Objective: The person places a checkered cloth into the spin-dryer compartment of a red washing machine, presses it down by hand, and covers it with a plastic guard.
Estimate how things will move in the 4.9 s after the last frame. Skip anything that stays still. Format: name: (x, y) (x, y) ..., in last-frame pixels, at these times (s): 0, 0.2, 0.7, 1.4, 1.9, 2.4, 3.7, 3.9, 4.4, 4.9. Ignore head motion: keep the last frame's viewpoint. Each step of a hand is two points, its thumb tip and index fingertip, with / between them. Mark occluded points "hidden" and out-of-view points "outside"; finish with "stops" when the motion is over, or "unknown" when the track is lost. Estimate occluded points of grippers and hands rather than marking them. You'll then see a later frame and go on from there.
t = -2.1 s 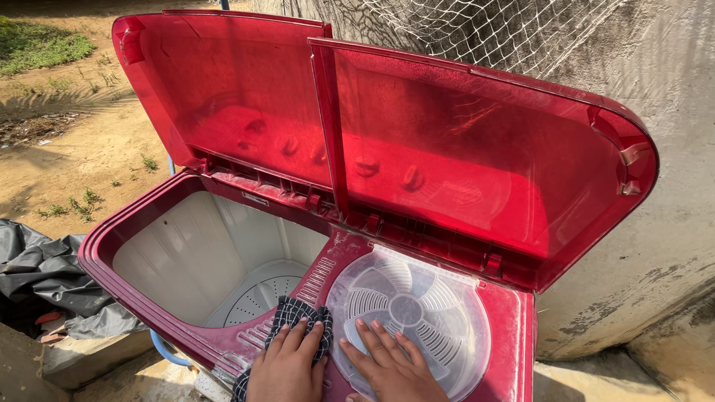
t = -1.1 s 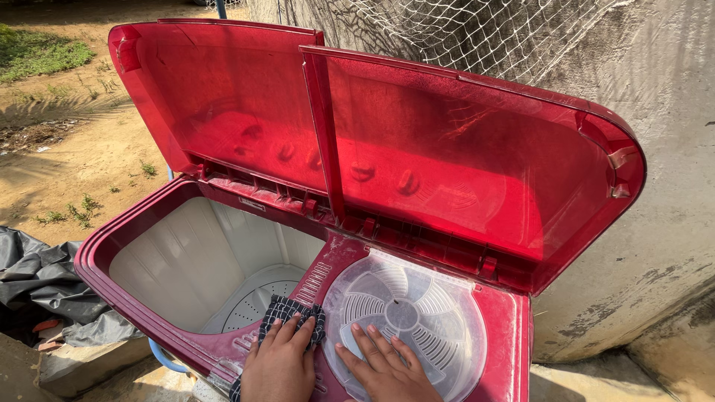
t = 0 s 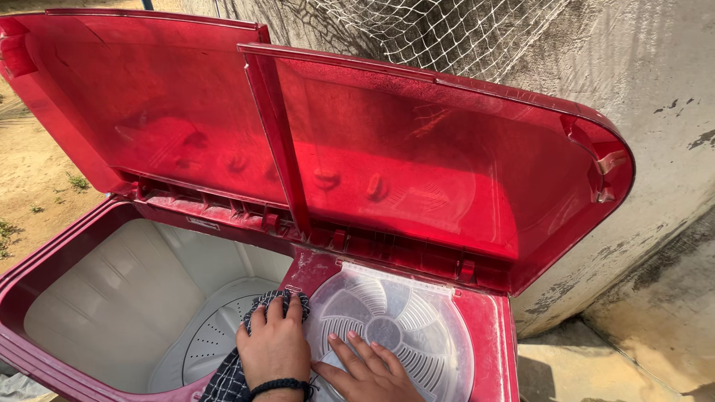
dark checkered cloth: (248, 352) (247, 333) (270, 298) (271, 293) (270, 299) (279, 303) (393, 335) (408, 331) (394, 339) (418, 337)
left hand: (290, 333)/(291, 295) (292, 299)/(297, 278) (296, 312)/(312, 274) (319, 291)/(340, 265) (321, 291)/(340, 268) (336, 287)/(334, 266) (473, 356)/(488, 321) (471, 323)/(476, 302) (476, 348)/(493, 332) (486, 342)/(501, 314)
right hand: (322, 393)/(319, 365) (323, 383)/(313, 368) (348, 355)/(344, 322) (348, 351)/(349, 320) (348, 345)/(345, 319) (353, 347)/(348, 318) (491, 379)/(491, 346) (489, 373)/(506, 331) (508, 368)/(512, 329) (510, 370)/(510, 333)

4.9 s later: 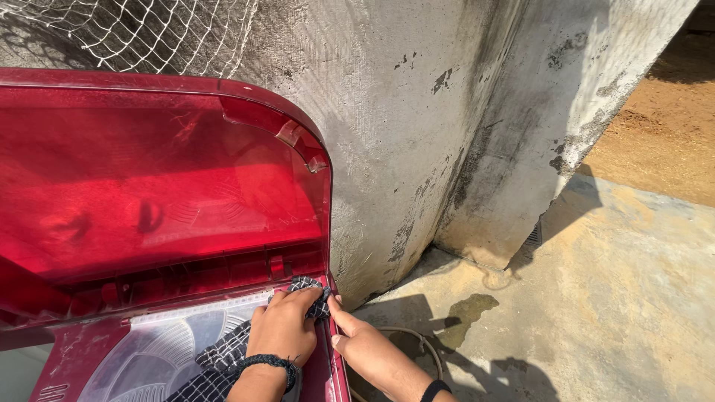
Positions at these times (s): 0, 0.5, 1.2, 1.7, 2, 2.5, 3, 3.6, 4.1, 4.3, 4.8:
dark checkered cloth: (235, 352) (278, 329) (282, 344) outside outside outside outside outside outside outside outside
left hand: (308, 320)/(318, 286) (311, 341)/(319, 304) (314, 352)/(325, 313) (341, 382)/(332, 337) (329, 338)/(329, 303) (355, 374)/(341, 345) (346, 355)/(333, 330) (339, 360)/(344, 326) outside/(355, 384) outside outside
right hand: (331, 338)/(332, 299) (333, 362)/(332, 307) (338, 384)/(341, 332) (350, 378)/(350, 333) (352, 388)/(352, 334) (361, 386)/(334, 344) (364, 392)/(348, 334) (352, 387)/(350, 345) outside/(347, 376) outside outside

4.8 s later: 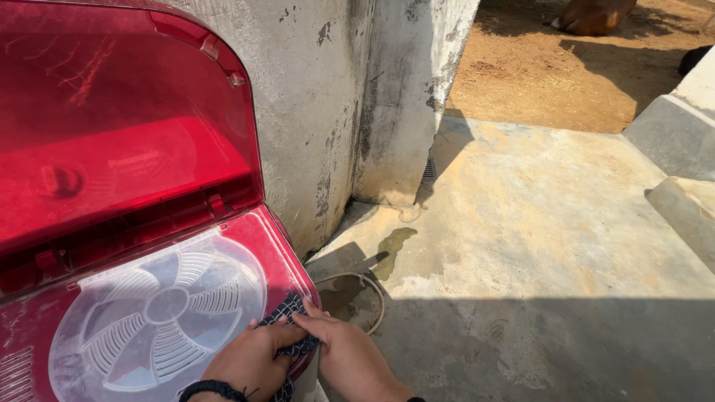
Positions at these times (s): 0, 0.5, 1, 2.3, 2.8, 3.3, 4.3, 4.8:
dark checkered cloth: (285, 335) (288, 308) (257, 363) outside outside outside (229, 331) (228, 324)
left hand: (281, 357)/(310, 327) (307, 322)/(305, 286) (280, 379)/(298, 338) outside (263, 368)/(267, 367) (310, 357)/(327, 327) (168, 385)/(177, 331) outside/(165, 343)
right hand: (329, 344)/(295, 315) (336, 357)/(315, 324) (328, 368)/(306, 365) outside (367, 350)/(348, 355) (314, 351)/(323, 374) (175, 391)/(192, 337) (191, 363)/(172, 329)

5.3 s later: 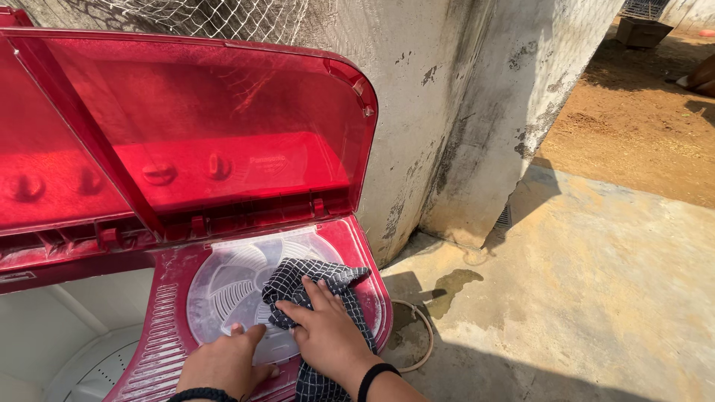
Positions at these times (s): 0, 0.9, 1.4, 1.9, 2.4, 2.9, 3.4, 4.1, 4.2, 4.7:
dark checkered cloth: (318, 301) (295, 273) (279, 279) (273, 289) (258, 293) (256, 292) (237, 286) (244, 285) (244, 283) (261, 286)
left hand: (273, 377)/(260, 332) (214, 291)/(211, 268) (206, 290)/(209, 266) (194, 296)/(194, 255) (189, 284)/(191, 255) (190, 282)/(187, 262) (181, 280)/(180, 262) (183, 280)/(181, 262) (186, 280)/(182, 262) (197, 280)/(203, 259)
right hand: (294, 326)/(280, 300) (258, 288)/(259, 263) (240, 280)/(254, 239) (204, 291)/(204, 266) (202, 287)/(206, 261) (190, 298)/(198, 267) (173, 319)/(181, 295) (178, 302)/(182, 275) (184, 285)/(196, 257) (201, 287)/(212, 261)

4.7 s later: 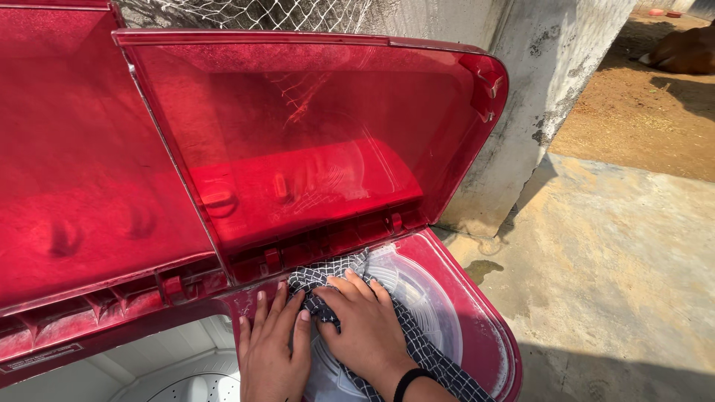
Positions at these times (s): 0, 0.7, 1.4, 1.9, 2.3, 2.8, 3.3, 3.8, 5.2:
dark checkered cloth: (385, 313) (373, 320) (375, 301) (372, 296) (393, 285) (380, 285) (395, 275) (386, 274) (436, 266)
left hand: (305, 313)/(298, 287) (301, 314)/(281, 284) (304, 312)/(273, 284) (312, 318)/(300, 287) (330, 301)/(308, 277) (403, 298)/(378, 267) (425, 296)/(406, 261) (412, 271)/(381, 243) (453, 267)/(443, 244)
right hand: (321, 322)/(319, 289) (292, 332)/(286, 300) (309, 300)/(314, 268) (318, 308)/(319, 277) (376, 264)/(385, 257) (413, 283)/(400, 263) (440, 293)/(424, 270) (435, 293)/(422, 265) (462, 256)/(453, 241)

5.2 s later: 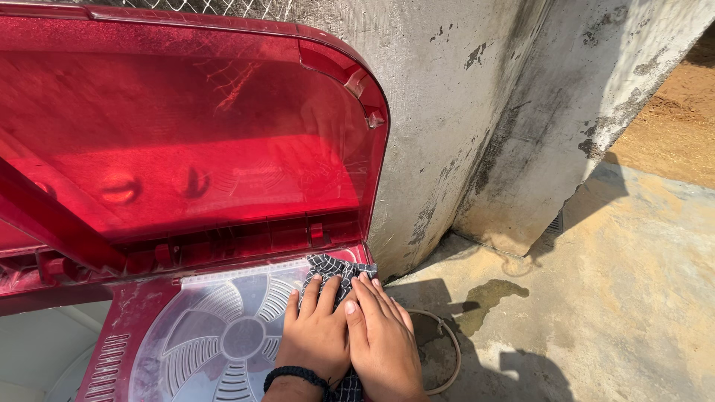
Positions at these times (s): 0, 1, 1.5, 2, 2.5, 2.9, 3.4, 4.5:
dark checkered cloth: (335, 307) (338, 317) (338, 313) (337, 316) (338, 350) (343, 388) outside outside
left hand: (355, 313)/(355, 281) (347, 292)/(342, 257) (339, 331)/(352, 293) (346, 288)/(343, 255) (341, 322)/(358, 297) (351, 341)/(369, 330) (356, 357)/(364, 318) outside/(383, 387)
right hand: (354, 305)/(361, 280) (375, 298)/(378, 286) (372, 298)/(375, 284) (373, 296)/(375, 283) (379, 298)/(376, 285) (379, 325)/(378, 296) (393, 370)/(379, 330) (392, 386)/(372, 353)

